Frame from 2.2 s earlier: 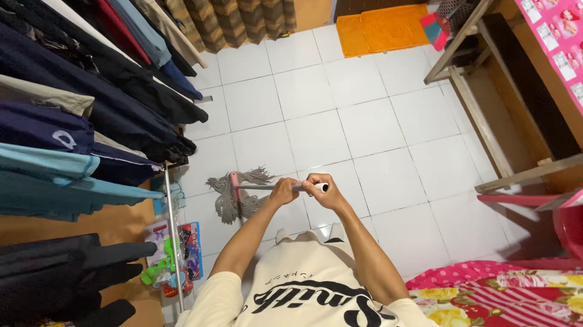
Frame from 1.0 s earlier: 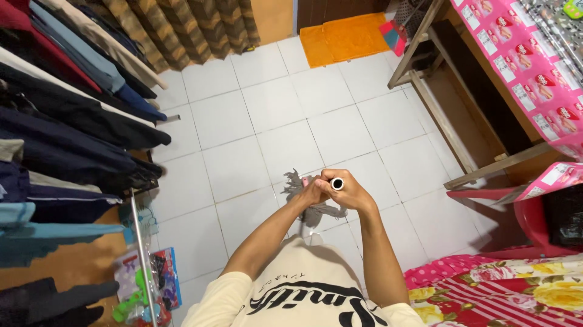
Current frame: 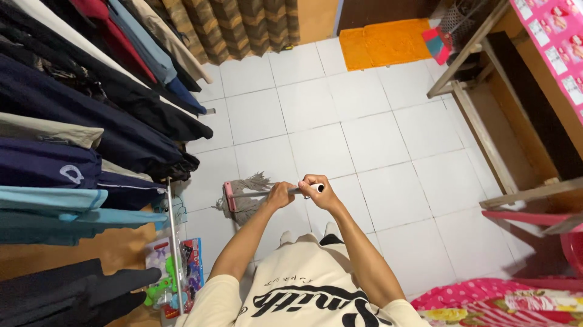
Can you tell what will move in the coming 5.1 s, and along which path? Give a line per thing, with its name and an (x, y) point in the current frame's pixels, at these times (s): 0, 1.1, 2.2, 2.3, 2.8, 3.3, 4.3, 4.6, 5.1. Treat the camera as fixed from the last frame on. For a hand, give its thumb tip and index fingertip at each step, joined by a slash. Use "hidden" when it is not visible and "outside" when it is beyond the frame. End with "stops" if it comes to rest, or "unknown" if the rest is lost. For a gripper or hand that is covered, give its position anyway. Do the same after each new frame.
string mop with grey strands and pink clamp: (231, 196) (346, 176) (224, 171) (229, 169) (329, 160) (348, 159) (229, 169) (245, 161) (321, 138)
left hand: (292, 193)/(296, 188) (378, 184)/(373, 182) (285, 172)/(286, 173) (292, 167)/(290, 170) (362, 162)/(358, 162) (375, 167)/(371, 167) (292, 176)/(293, 175) (301, 164)/(304, 163) (356, 147)/(354, 147)
right hand: (299, 182)/(306, 193) (363, 168)/(373, 179) (285, 165)/(293, 176) (291, 160)/(299, 172) (347, 146)/(356, 158) (362, 150)/(370, 161) (300, 162)/(301, 172) (307, 146)/(314, 157) (343, 128)/(356, 136)

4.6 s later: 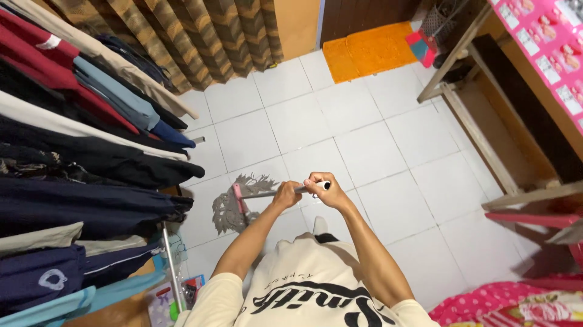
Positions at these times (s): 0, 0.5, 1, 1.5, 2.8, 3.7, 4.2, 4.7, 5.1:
string mop with grey strands and pink clamp: (241, 198) (318, 169) (331, 159) (244, 168) (322, 146) (213, 153) (251, 131) (322, 107) (317, 105)
left hand: (300, 191)/(302, 190) (354, 172)/(352, 171) (364, 168)/(363, 166) (292, 169)/(298, 168) (350, 160)/(349, 156) (271, 155)/(271, 161) (299, 136)/(303, 138) (344, 128)/(341, 129) (348, 123)/(342, 124)
right hand: (305, 181)/(312, 191) (340, 164)/(354, 171) (351, 154)/(361, 163) (293, 149)/(300, 160) (327, 132)/(330, 141) (269, 144)/(274, 155) (294, 112)/(303, 123) (324, 98)/(326, 106) (331, 99)/(340, 109)

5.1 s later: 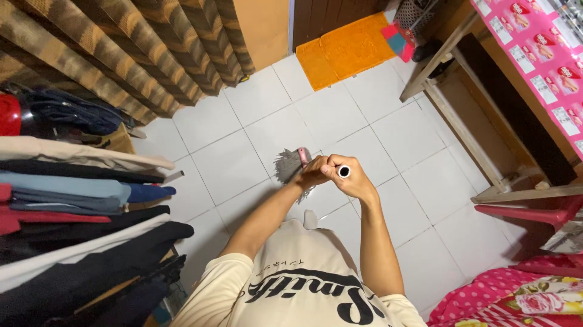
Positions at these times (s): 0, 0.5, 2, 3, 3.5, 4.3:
string mop with grey strands and pink clamp: (303, 159) (223, 165) (320, 108) (171, 123) (196, 118) (287, 79)
left hand: (340, 168)/(333, 168) (274, 168)/(278, 169) (346, 129)/(344, 124) (238, 123)/(238, 125) (257, 118)/(260, 116) (313, 105)/(311, 103)
right hand: (322, 166)/(333, 175) (267, 159)/(278, 168) (327, 108)/(334, 118) (234, 96)/(240, 109) (237, 82)/(246, 95) (281, 76)/(291, 85)

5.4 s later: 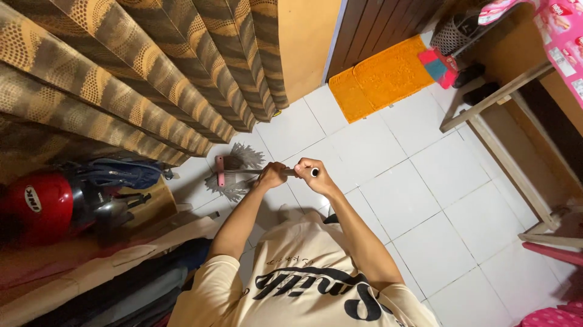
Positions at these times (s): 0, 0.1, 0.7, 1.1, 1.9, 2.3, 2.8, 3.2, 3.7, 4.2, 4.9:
string mop with grey strands and pink clamp: (222, 172) (225, 171) (311, 160) (367, 151) (290, 197) (259, 207) (342, 171) (421, 148) (396, 166) (343, 192) (442, 161)
left hand: (286, 172)/(286, 172) (288, 171)/(287, 172) (357, 171)/(351, 171) (390, 175)/(382, 173) (346, 195)/(349, 189) (318, 201)/(316, 194) (385, 170)/(383, 168) (451, 158)/(448, 156) (435, 169)/(431, 173) (380, 182)/(378, 179) (468, 153)/(455, 146)
right hand: (295, 165)/(300, 176) (297, 166)/(301, 176) (357, 167)/(367, 179) (395, 173)/(405, 183) (368, 198)/(374, 206) (334, 200)/(339, 209) (412, 164)/(416, 170) (472, 152)/(479, 159) (465, 167)/(469, 175) (422, 181)/(427, 189) (528, 147)/(532, 151)

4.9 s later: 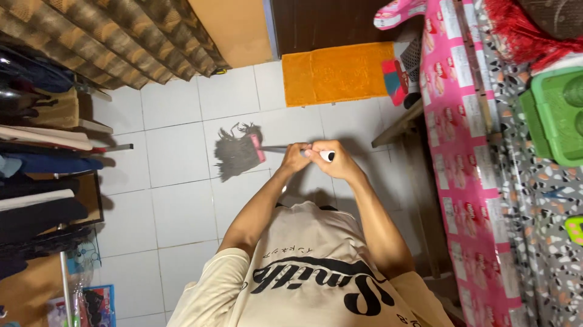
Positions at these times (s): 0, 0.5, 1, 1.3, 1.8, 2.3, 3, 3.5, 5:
string mop with grey strands and pink clamp: (258, 148) (334, 138) (269, 154) (228, 166) (247, 176) (346, 163) (318, 172) (229, 187) (353, 210)
left hand: (314, 154)/(309, 145) (367, 158)/(364, 154) (321, 167)/(324, 161) (284, 173)/(286, 167) (301, 173)/(299, 168) (376, 163)/(372, 161) (364, 179)/(357, 176) (288, 189)/(292, 182) (390, 205)/(383, 200)
right hand: (307, 153)/(316, 159) (360, 154)/(365, 161) (322, 162)/(327, 171) (283, 167)/(288, 176) (297, 171)/(307, 180) (378, 167)/(390, 174) (362, 183)/(368, 190) (293, 190)/(296, 197) (407, 220)/(414, 226)

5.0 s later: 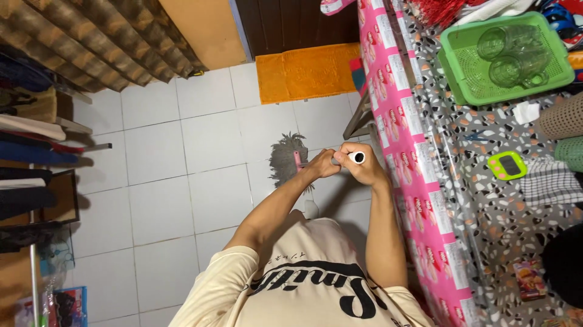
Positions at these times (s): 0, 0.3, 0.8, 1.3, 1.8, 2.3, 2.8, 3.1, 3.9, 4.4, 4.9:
string mop with grey strands and pink clamp: (298, 163) (242, 185) (171, 217) (215, 215) (324, 196) (323, 201) (221, 232) (181, 244) (297, 234) (322, 229) (235, 258)
left hand: (339, 164)/(335, 162) (295, 185)/(298, 180) (240, 207)/(243, 197) (278, 202)/(281, 194) (358, 197)/(356, 193) (362, 201)/(358, 200) (289, 224)/(292, 218) (254, 228)/(256, 223) (339, 221)/(337, 217) (359, 229)/(353, 225) (293, 251)/(297, 245)
right hand: (336, 155)/(345, 163) (294, 179)/(300, 186) (229, 205)/(237, 213) (276, 200)/(284, 209) (349, 203)/(359, 209) (362, 212)/(372, 218) (288, 237)/(295, 242) (249, 237)/(255, 244) (329, 237)/(343, 243) (348, 244)/(357, 251) (291, 268)/(299, 275)

